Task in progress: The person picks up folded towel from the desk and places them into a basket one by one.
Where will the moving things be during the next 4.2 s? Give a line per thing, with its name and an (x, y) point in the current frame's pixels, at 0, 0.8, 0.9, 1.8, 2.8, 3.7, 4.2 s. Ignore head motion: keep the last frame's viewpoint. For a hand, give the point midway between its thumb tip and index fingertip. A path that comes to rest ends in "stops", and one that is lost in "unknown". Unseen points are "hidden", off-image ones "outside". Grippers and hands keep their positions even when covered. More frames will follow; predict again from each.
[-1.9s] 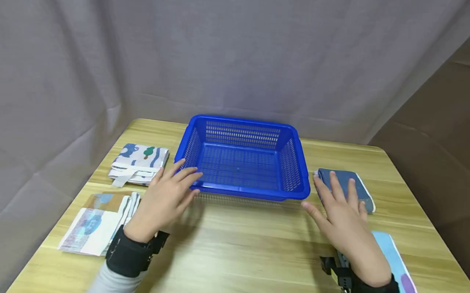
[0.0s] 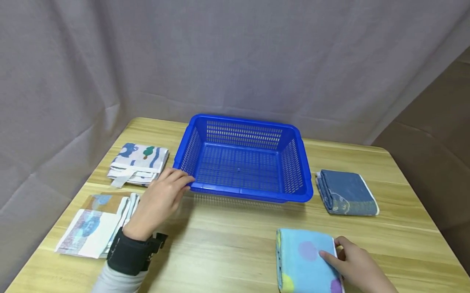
light blue polka-dot towel: (308, 261) (241, 258) (237, 257) (235, 257) (239, 257) (242, 259) (246, 222)
left hand: (200, 182) (201, 182) (200, 183) (213, 248) (223, 241) (223, 255) (225, 215)
right hand: (332, 251) (263, 234) (258, 233) (269, 249) (268, 244) (270, 247) (277, 207)

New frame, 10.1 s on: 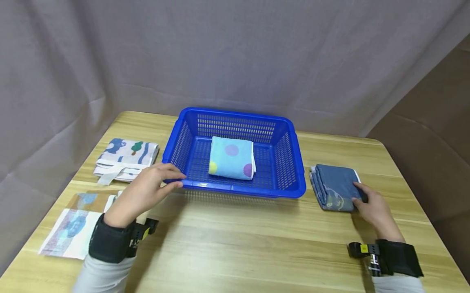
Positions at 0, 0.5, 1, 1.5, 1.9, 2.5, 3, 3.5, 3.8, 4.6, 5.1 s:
dark blue-gray towel: (336, 188) (336, 208) (324, 233) (291, 248) (262, 255) (228, 255) (229, 255) (229, 256) (230, 255) (227, 250) (225, 249)
left hand: (193, 181) (193, 181) (193, 181) (192, 180) (193, 180) (193, 180) (194, 180) (202, 227) (210, 248) (214, 242) (213, 230)
right hand: (361, 188) (359, 208) (346, 236) (312, 253) (282, 259) (249, 261) (255, 255) (267, 244) (262, 245) (256, 248) (257, 238)

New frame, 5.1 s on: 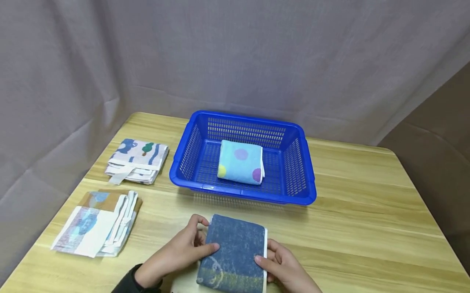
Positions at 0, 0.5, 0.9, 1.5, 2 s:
dark blue-gray towel: (234, 254) (233, 258) (234, 266) (238, 259) (244, 238)
left hand: (221, 233) (224, 235) (222, 246) (224, 234) (229, 209)
right hand: (265, 244) (264, 245) (265, 254) (271, 243) (278, 219)

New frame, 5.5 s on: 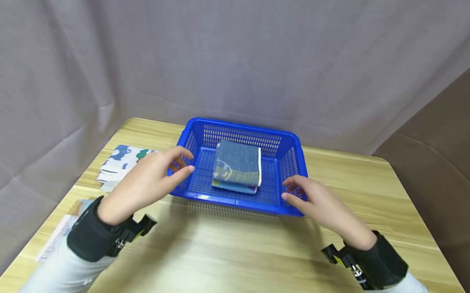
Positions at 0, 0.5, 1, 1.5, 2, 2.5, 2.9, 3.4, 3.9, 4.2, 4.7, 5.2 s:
white and brown patterned towel: (68, 230) (68, 230) (68, 230) (68, 230) (88, 233) (107, 238) (148, 261) (205, 273) (230, 275) stops
left hand: (203, 164) (178, 219) (182, 230) (135, 226) (76, 215) (98, 225) (142, 244) (197, 262) (219, 263) (208, 255) (208, 261) (212, 266)
right hand: (289, 189) (288, 207) (289, 208) (288, 208) (288, 207) (288, 207) (288, 207) (288, 207) (289, 206) (303, 208) (291, 250) (265, 266)

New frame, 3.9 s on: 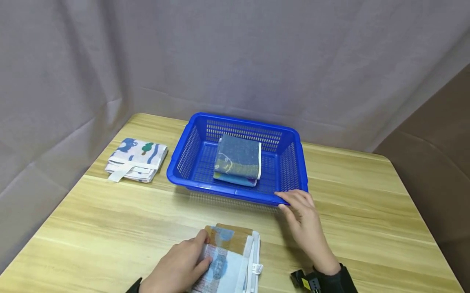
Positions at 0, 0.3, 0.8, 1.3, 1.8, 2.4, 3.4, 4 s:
left hand: (219, 250) (208, 242) (208, 248) (212, 252) (215, 255) (211, 254) (209, 254) unknown
right hand: (286, 198) (299, 200) (287, 240) (262, 254) (259, 261) (258, 259) (266, 257) unknown

